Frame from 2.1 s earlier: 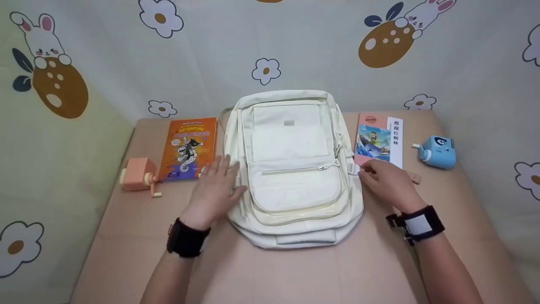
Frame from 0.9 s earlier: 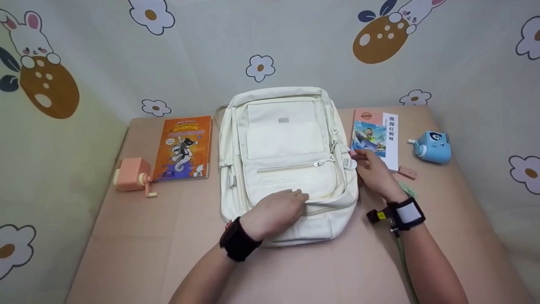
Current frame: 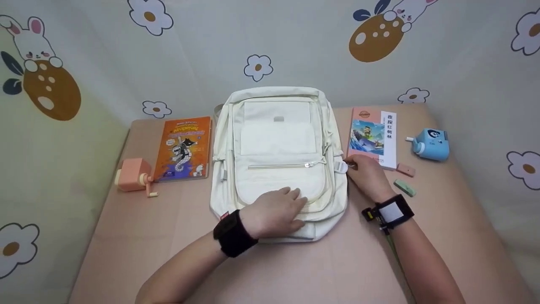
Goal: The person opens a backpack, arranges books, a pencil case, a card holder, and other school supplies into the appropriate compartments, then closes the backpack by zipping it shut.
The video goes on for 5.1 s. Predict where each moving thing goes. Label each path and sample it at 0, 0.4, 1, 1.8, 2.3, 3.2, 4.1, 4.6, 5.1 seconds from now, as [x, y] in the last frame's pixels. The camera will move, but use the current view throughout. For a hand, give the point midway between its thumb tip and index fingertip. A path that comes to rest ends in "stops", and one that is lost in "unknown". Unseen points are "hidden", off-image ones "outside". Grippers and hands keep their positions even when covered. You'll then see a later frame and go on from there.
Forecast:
left hand: [302, 212] [337, 203] [330, 186] [332, 192] [325, 211] [325, 208] [307, 203] [306, 203] [296, 212]
right hand: [341, 167] [342, 167] [343, 166] [345, 174] [343, 177] [347, 192] [352, 196] [348, 202] [348, 198]

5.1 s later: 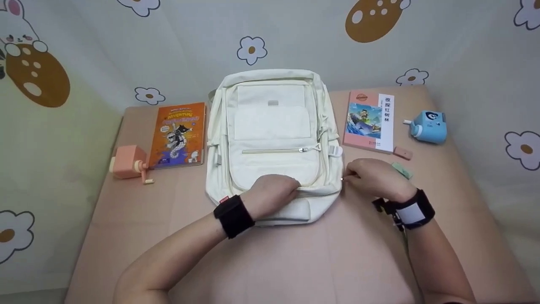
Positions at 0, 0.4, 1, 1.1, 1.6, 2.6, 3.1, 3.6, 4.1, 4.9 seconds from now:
left hand: [290, 196] [292, 190] [294, 190] [294, 192] [274, 195] [272, 189] [258, 196] [256, 186] [256, 186] [243, 194]
right hand: [342, 182] [345, 181] [336, 192] [336, 192] [342, 195] [312, 198] [314, 198] [311, 197] [282, 198] [286, 199]

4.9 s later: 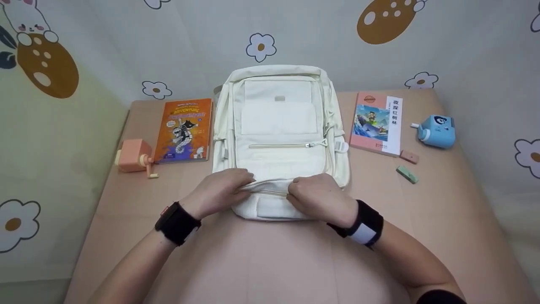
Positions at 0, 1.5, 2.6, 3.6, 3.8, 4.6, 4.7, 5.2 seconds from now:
left hand: [248, 192] [238, 185] [259, 207] [242, 205] [228, 204] [233, 205] [233, 204] [230, 201]
right hand: [292, 198] [281, 185] [290, 182] [290, 182] [291, 182] [271, 194] [266, 196] [266, 193]

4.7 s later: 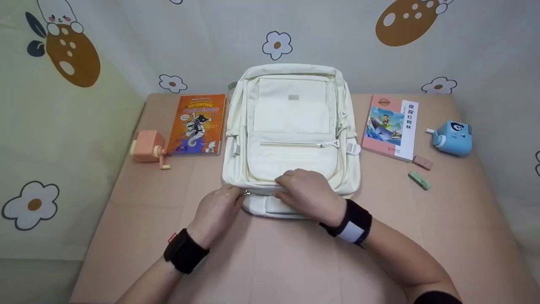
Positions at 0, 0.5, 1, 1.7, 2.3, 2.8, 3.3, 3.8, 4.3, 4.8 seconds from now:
left hand: [241, 199] [239, 196] [212, 186] [217, 187] [214, 176] [216, 159] [215, 157] [216, 143] [220, 142] [229, 153]
right hand: [275, 193] [275, 190] [275, 191] [261, 197] [267, 195] stops

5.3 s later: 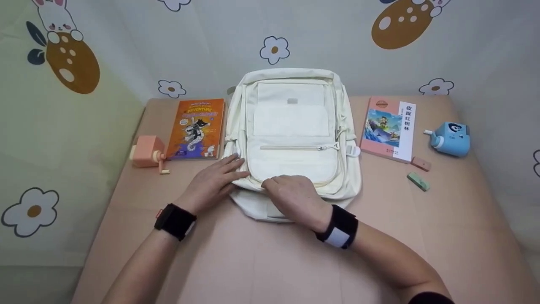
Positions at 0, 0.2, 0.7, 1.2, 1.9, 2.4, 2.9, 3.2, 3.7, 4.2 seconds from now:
left hand: [241, 180] [238, 173] [233, 151] [237, 144] [252, 144] [258, 131] [255, 125] [257, 127] [258, 129] [259, 131]
right hand: [265, 192] [272, 189] [327, 169] [336, 147] [336, 128] [337, 134] [393, 132] [390, 145] [388, 142] [390, 139]

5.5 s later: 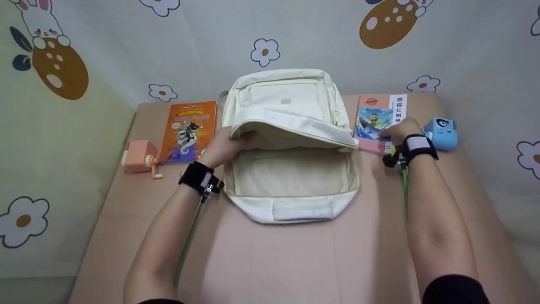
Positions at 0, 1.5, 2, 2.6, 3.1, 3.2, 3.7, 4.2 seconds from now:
pink and white illustrated book: [381, 124] [392, 119] [328, 181] [308, 199] [301, 172] [300, 168] [298, 158] [293, 156]
left hand: [253, 133] [252, 129] [252, 128] [251, 122] stops
right hand: [385, 133] [408, 126] [344, 170] [319, 189] [313, 169] [312, 164] [308, 142] [307, 140]

